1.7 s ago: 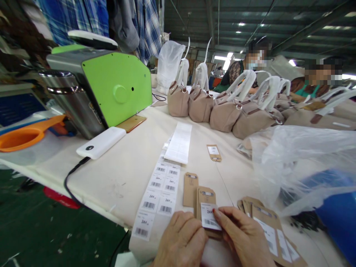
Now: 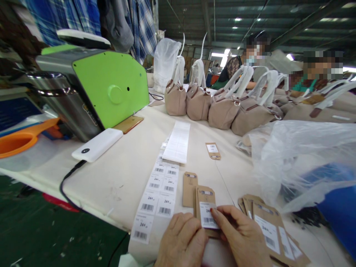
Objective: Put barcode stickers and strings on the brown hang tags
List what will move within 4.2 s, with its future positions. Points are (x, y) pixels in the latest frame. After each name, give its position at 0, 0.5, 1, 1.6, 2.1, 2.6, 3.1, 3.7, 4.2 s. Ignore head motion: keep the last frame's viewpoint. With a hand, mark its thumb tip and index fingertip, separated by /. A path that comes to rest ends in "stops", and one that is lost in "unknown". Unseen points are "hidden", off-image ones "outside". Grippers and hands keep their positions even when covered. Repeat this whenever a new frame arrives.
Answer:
white barcode sticker: (209, 215) (208, 215) (208, 214) (206, 213) (207, 215) (209, 215) (229, 238) (240, 258) (236, 248)
brown hang tag: (208, 211) (208, 211) (208, 211) (208, 211) (208, 211) (209, 212) (231, 233) (242, 255) (237, 245)
left hand: (204, 234)/(205, 236) (203, 233)/(205, 234) (203, 233)/(204, 236) (204, 234)/(205, 237) (199, 233)/(202, 239) (199, 236)/(205, 238) (222, 241)/(214, 231) outside/(230, 255) (227, 247)/(223, 247)
right hand: (212, 209)/(211, 216) (213, 208)/(211, 216) (212, 209)/(216, 208) (213, 227)/(211, 207) (219, 200)/(211, 194) (212, 198)/(211, 191) (244, 221)/(238, 209) outside/(245, 246) outside/(242, 246)

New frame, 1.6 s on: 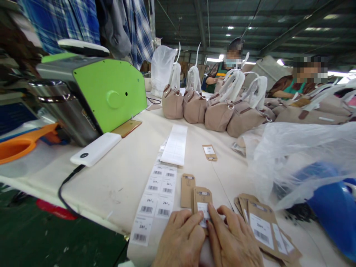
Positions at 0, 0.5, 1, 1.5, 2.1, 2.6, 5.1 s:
white barcode sticker: (203, 214) (204, 215) (206, 215) (224, 235) (234, 254) (231, 245) hidden
brown hang tag: (204, 211) (204, 211) (206, 212) (225, 229) (234, 248) (230, 239) outside
left hand: (201, 232)/(202, 236) (197, 232)/(200, 239) (196, 235)/(202, 238) (218, 238)/(210, 229) (239, 261)/(226, 252) (222, 243)/(219, 245) outside/(248, 263)
right hand: (210, 227)/(208, 207) (215, 200)/(208, 195) (208, 198)/(207, 192) (237, 218)/(233, 208) outside/(239, 242) (244, 262)/(237, 243) outside

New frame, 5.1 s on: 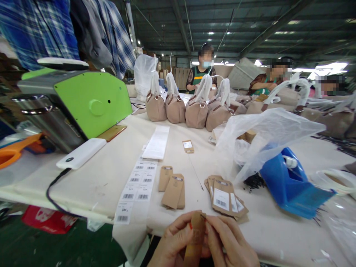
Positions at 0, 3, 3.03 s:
thin black tag string: (205, 217) (207, 216) (210, 197)
left hand: (196, 227)/(201, 216) (179, 202)/(181, 193) (177, 200)/(178, 187)
right hand: (211, 231)/(205, 221) (204, 191)/(201, 207) (204, 191)/(201, 207)

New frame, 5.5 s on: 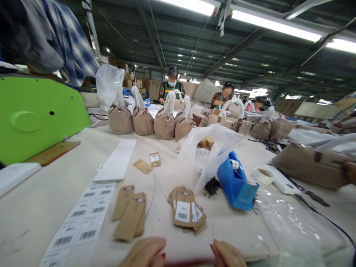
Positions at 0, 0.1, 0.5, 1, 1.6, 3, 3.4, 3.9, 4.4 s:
brown hang tag: (184, 208) (184, 208) (184, 208) (184, 208) (185, 206) (186, 207) (187, 213) (192, 215) (170, 223)
thin black tag string: hidden hidden hidden hidden (192, 212) (195, 211) (201, 207) (200, 210) (190, 213)

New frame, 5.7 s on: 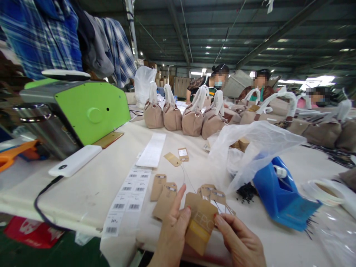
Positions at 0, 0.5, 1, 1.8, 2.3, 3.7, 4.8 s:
brown hang tag: (200, 225) (198, 235) (194, 232) (194, 234) (195, 235) (202, 227) (208, 235)
thin black tag string: (218, 210) (210, 209) (208, 213) (206, 212) (206, 211) (209, 222) (222, 226)
left hand: (192, 204)/(188, 191) (204, 216)/(202, 214) (199, 215)/(200, 212) (197, 217)/(202, 215) (198, 219)/(203, 217) (203, 235)/(211, 227) (206, 245)/(212, 240)
right hand: (216, 216)/(214, 220) (211, 220)/(208, 224) (212, 224)/(210, 218) (209, 222)/(208, 216) (207, 219)/(206, 214) (209, 227)/(206, 224) (222, 215)/(222, 221)

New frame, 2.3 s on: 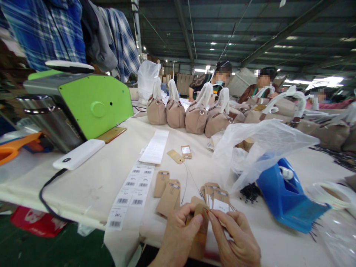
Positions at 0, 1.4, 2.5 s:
brown hang tag: (199, 232) (207, 225) (212, 233)
thin black tag string: (210, 209) (214, 220) (227, 225)
left hand: (202, 217)/(207, 215) (208, 233)/(216, 225) (210, 243)/(217, 238)
right hand: (212, 217)/(210, 212) (214, 225)/(210, 222) (228, 214)/(228, 220)

